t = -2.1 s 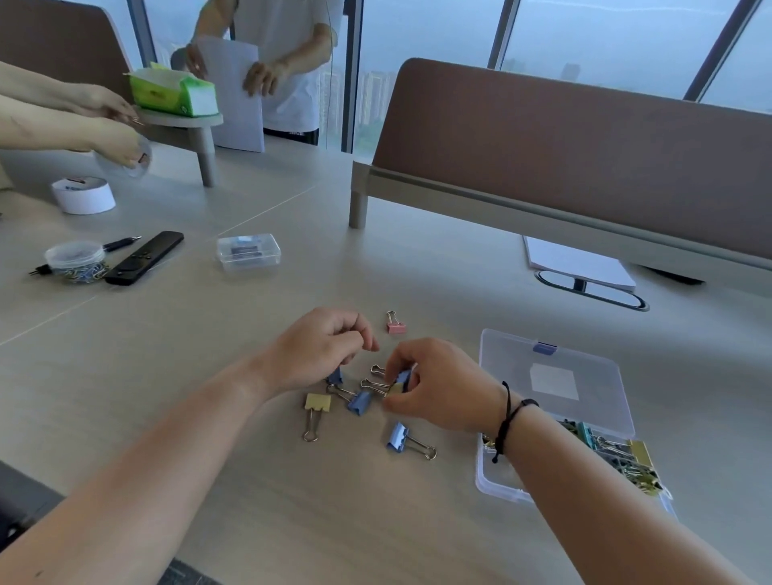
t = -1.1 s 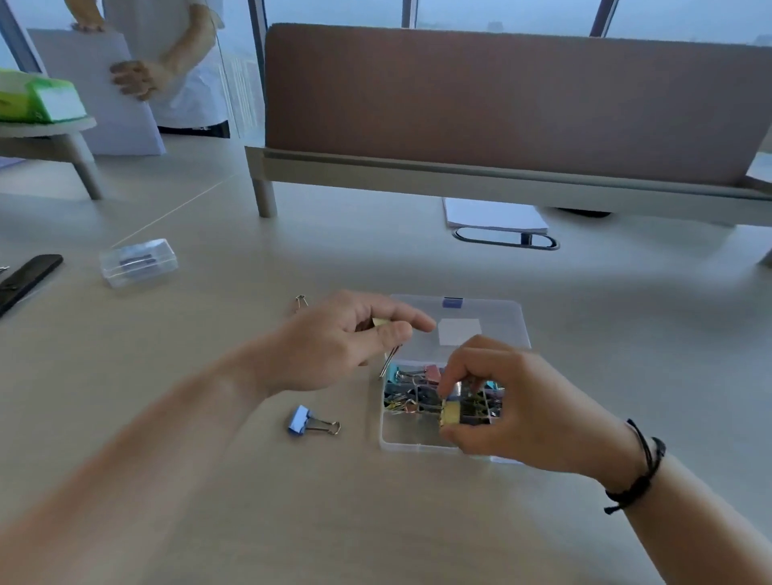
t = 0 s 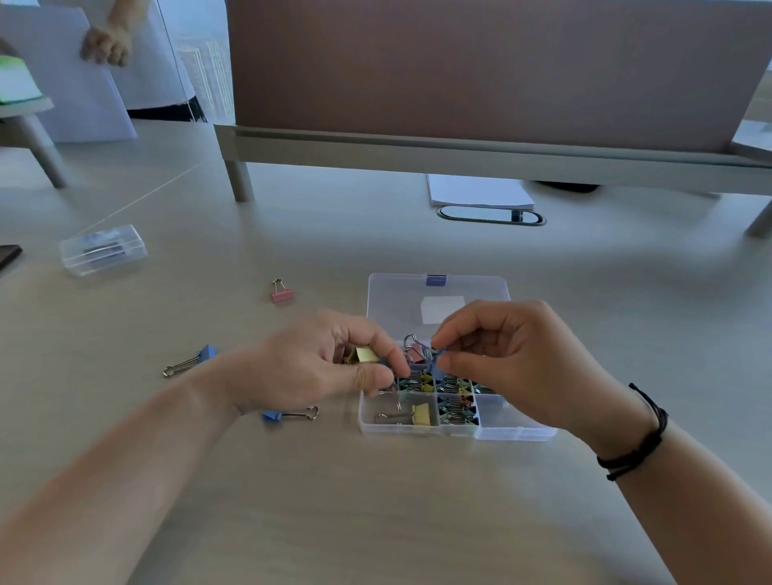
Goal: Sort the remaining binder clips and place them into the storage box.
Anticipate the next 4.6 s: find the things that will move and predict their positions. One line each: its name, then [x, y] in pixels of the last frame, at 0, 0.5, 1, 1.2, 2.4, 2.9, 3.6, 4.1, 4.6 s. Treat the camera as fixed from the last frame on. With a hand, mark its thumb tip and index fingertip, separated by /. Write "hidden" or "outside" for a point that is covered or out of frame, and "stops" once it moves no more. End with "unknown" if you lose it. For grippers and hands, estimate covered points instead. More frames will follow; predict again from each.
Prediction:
blue binder clip: [386, 368] [384, 418] [376, 414] [376, 414] [376, 414] [376, 414] hidden hidden hidden
blue binder clip: [437, 359] [436, 364] [424, 392] [432, 397] [432, 403] [416, 411] [415, 412] [412, 414] hidden
yellow binder clip: [364, 355] [353, 382] [356, 353] [358, 366] hidden [382, 379] [373, 407] hidden hidden
left hand: [399, 373]/[408, 369] [387, 435]/[392, 415] [403, 369]/[399, 363] [405, 396]/[406, 373] [390, 344]/[410, 333] [388, 400]/[400, 379] [373, 421]/[384, 408] [381, 416]/[390, 411] [386, 416]/[398, 414]
right hand: [439, 363]/[438, 351] [440, 366]/[436, 352] [422, 379]/[419, 364] [425, 380]/[422, 368] [423, 423]/[417, 400] [421, 432]/[426, 421] [413, 428]/[416, 418] [411, 427]/[409, 413] [413, 414]/[421, 417]

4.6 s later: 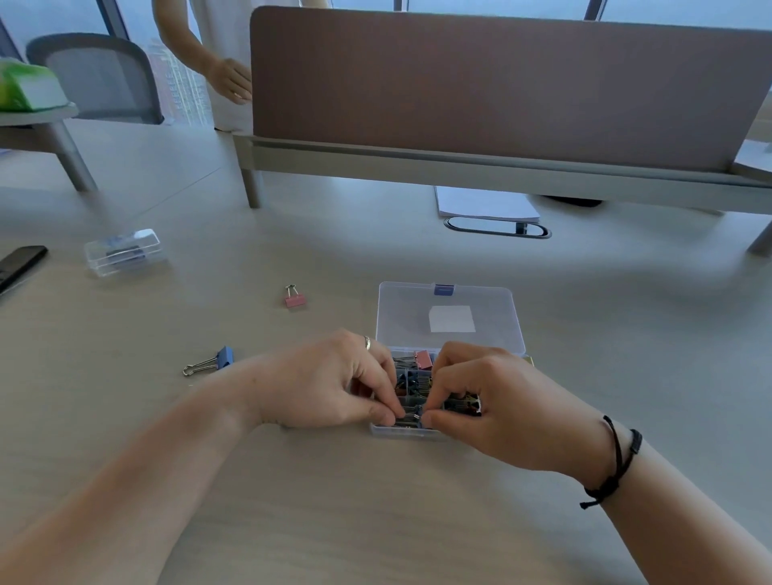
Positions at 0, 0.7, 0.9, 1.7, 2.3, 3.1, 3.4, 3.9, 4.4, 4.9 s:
pink binder clip: [294, 299] [294, 299] [296, 308] [306, 355] [315, 379] [327, 413] [334, 409] [522, 384] [546, 418] [545, 424]
blue binder clip: [290, 414] [290, 414] [290, 414] [290, 414] [286, 408] [287, 408] [285, 412] [428, 361] [505, 362] [499, 375]
yellow binder clip: hidden [202, 395] [202, 395] [202, 395] [225, 418] [244, 387] [262, 397] [401, 354] [478, 353] [472, 364]
left hand: [395, 419]/[407, 418] [244, 448]/[255, 333] [250, 426]/[255, 353] [257, 379]/[203, 395] [228, 442]/[252, 409] [276, 394]/[282, 386] [295, 433]/[306, 403] [441, 377]/[439, 354] [518, 379]/[513, 358] [509, 395]/[509, 370]
right hand: [422, 418]/[429, 421] [275, 324]/[270, 283] [265, 320]/[266, 303] [316, 365]/[295, 370] [296, 398]/[305, 412] [308, 409]/[307, 385] [318, 405]/[320, 396] [509, 389]/[510, 381] [550, 428]/[544, 422] [545, 455]/[541, 437]

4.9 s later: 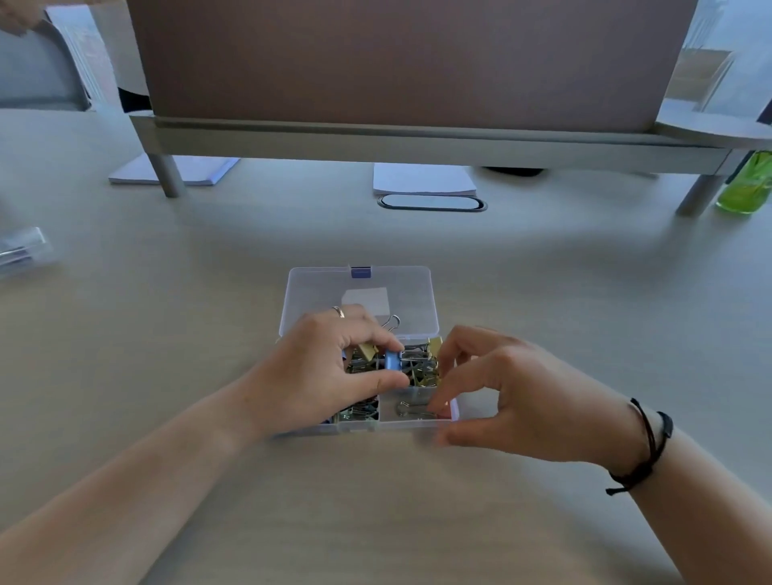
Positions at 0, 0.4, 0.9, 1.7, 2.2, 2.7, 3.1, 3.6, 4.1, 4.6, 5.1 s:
blue binder clip: [392, 361] [391, 367] [393, 395] [389, 412] [389, 412] [389, 412] [389, 412] [389, 412] [389, 412] [389, 412] hidden
blue binder clip: hidden hidden hidden hidden hidden hidden hidden [393, 349] [402, 356] [405, 379] [401, 408]
yellow binder clip: [368, 351] [368, 356] [372, 362] [380, 372] [402, 363] [426, 383] [439, 408] [421, 400] stops
left hand: [406, 381]/[407, 354] [405, 391]/[404, 361] [414, 420]/[406, 385] [403, 376]/[405, 363] [423, 379]/[416, 381] [406, 358]/[405, 365] [374, 340]/[389, 340] [395, 354]/[403, 342] [409, 359]/[407, 339] [405, 398]/[421, 370] [402, 416]/[403, 415]
right hand: [434, 442]/[436, 422] [427, 432]/[438, 419] [439, 409]/[433, 407] [422, 372]/[424, 366] [414, 371]/[413, 356] [411, 400]/[422, 379] [434, 417]/[437, 409] [424, 403]/[426, 370] [419, 399]/[430, 363] [433, 382]/[438, 364] [434, 409]/[433, 405]

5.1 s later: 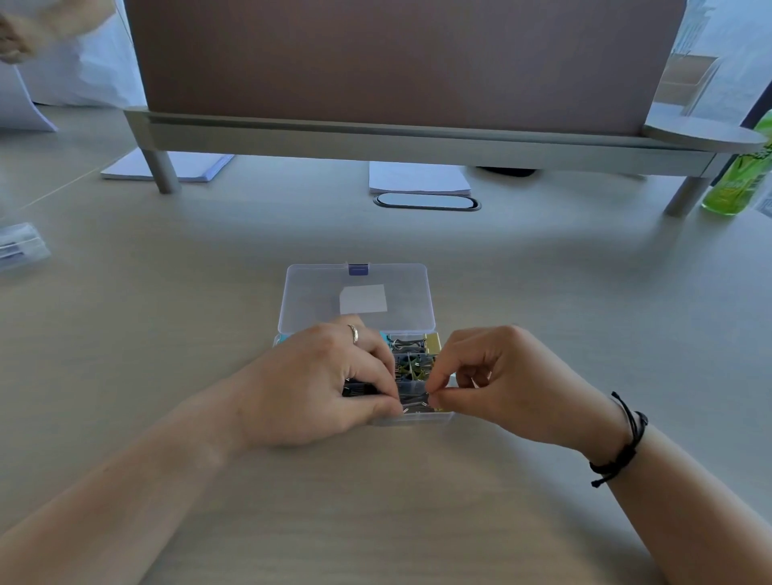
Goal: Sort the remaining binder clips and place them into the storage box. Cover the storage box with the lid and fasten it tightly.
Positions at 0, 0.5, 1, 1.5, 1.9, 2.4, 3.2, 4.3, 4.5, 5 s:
clear compartment storage box with hinged lid: [359, 349] [359, 349] [359, 349] [349, 328] [334, 326] [339, 350] [341, 353] [344, 326] stops
blue binder clip: [402, 399] [402, 402] [366, 375] stops
left hand: [401, 409]/[402, 408] [399, 407]/[408, 406] [354, 322]/[367, 306] [295, 285]/[272, 237] [236, 231]/[281, 269] [319, 367]/[344, 325] [331, 390]/[351, 310] [287, 292]/[285, 267] [274, 291]/[282, 269] [284, 310]/[288, 283]
right hand: [432, 402]/[431, 398] [423, 405]/[428, 396] [441, 325]/[442, 309] [413, 295]/[418, 275] [440, 259]/[407, 285] [370, 348]/[354, 316] [359, 388]/[358, 309] [367, 299]/[398, 277] [404, 316]/[412, 296] [396, 322]/[406, 308]

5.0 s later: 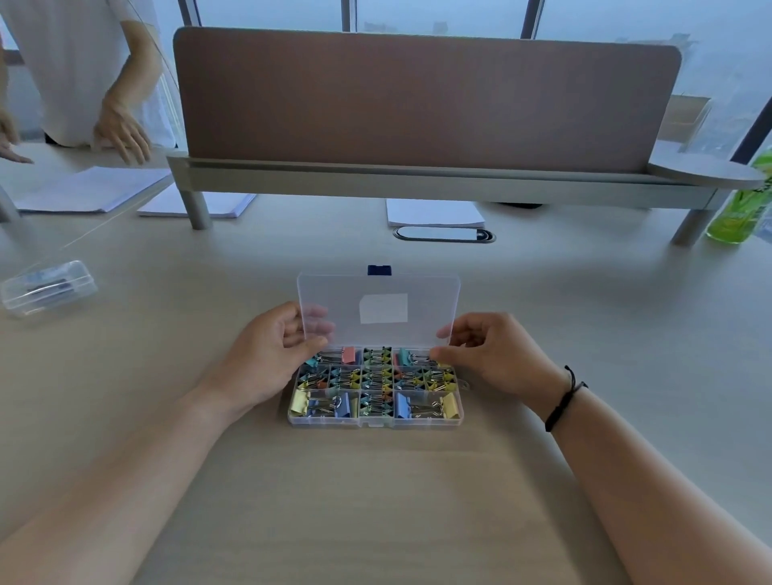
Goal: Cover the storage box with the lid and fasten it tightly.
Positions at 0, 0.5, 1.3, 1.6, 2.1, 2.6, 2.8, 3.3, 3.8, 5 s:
clear compartment storage box with hinged lid: [378, 358] [376, 382] [374, 393] [373, 395] [376, 395] [375, 391] [374, 391] [375, 391] [376, 392] [386, 379]
left hand: [322, 343]/[327, 317] [277, 342]/[319, 355] [368, 425]/[388, 359] [361, 421]/[396, 399] [365, 440]/[357, 342] [312, 358]/[310, 347] [311, 355]/[309, 345] [309, 348]/[308, 348] [368, 398]/[368, 344] [372, 389]/[389, 375]
right hand: [429, 353]/[437, 339] [429, 362]/[416, 350] [402, 421]/[386, 360] [404, 399]/[390, 352] [388, 442]/[388, 354] [392, 431]/[384, 361] [385, 435]/[374, 366] [373, 437]/[364, 368] [376, 439]/[370, 360] [404, 395]/[409, 361]

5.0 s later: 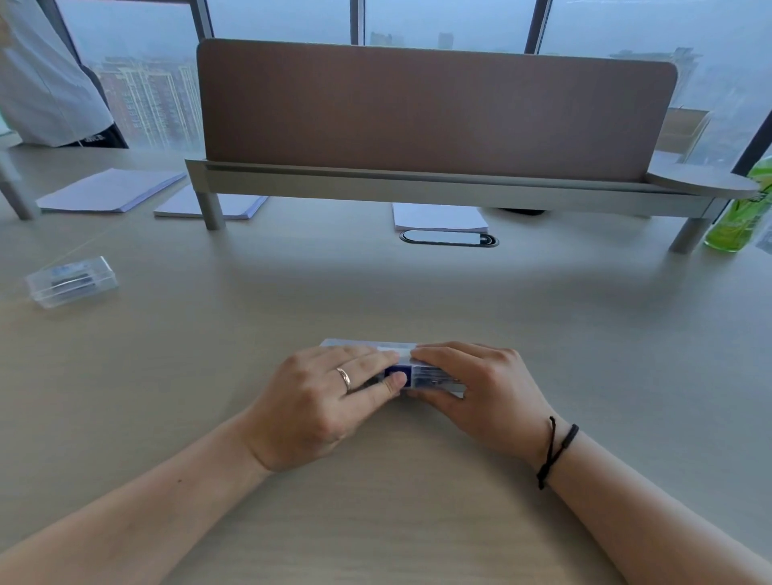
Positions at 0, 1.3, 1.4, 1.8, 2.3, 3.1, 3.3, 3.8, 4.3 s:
clear compartment storage box with hinged lid: [396, 368] [391, 373] [390, 372] [391, 369] [391, 365] [398, 344] stops
left hand: [381, 378]/[398, 364] [357, 408]/[365, 343] [358, 404]/[364, 342] [359, 402]/[364, 341] [358, 400]/[362, 344] [328, 346]/[333, 333] [336, 347]/[341, 341] [394, 393]/[381, 324] [397, 391]/[377, 321]
right hand: [412, 385]/[416, 354] [408, 411]/[400, 364] [408, 408]/[401, 361] [398, 401]/[402, 370] [415, 392]/[420, 402] [447, 297]/[437, 308] stops

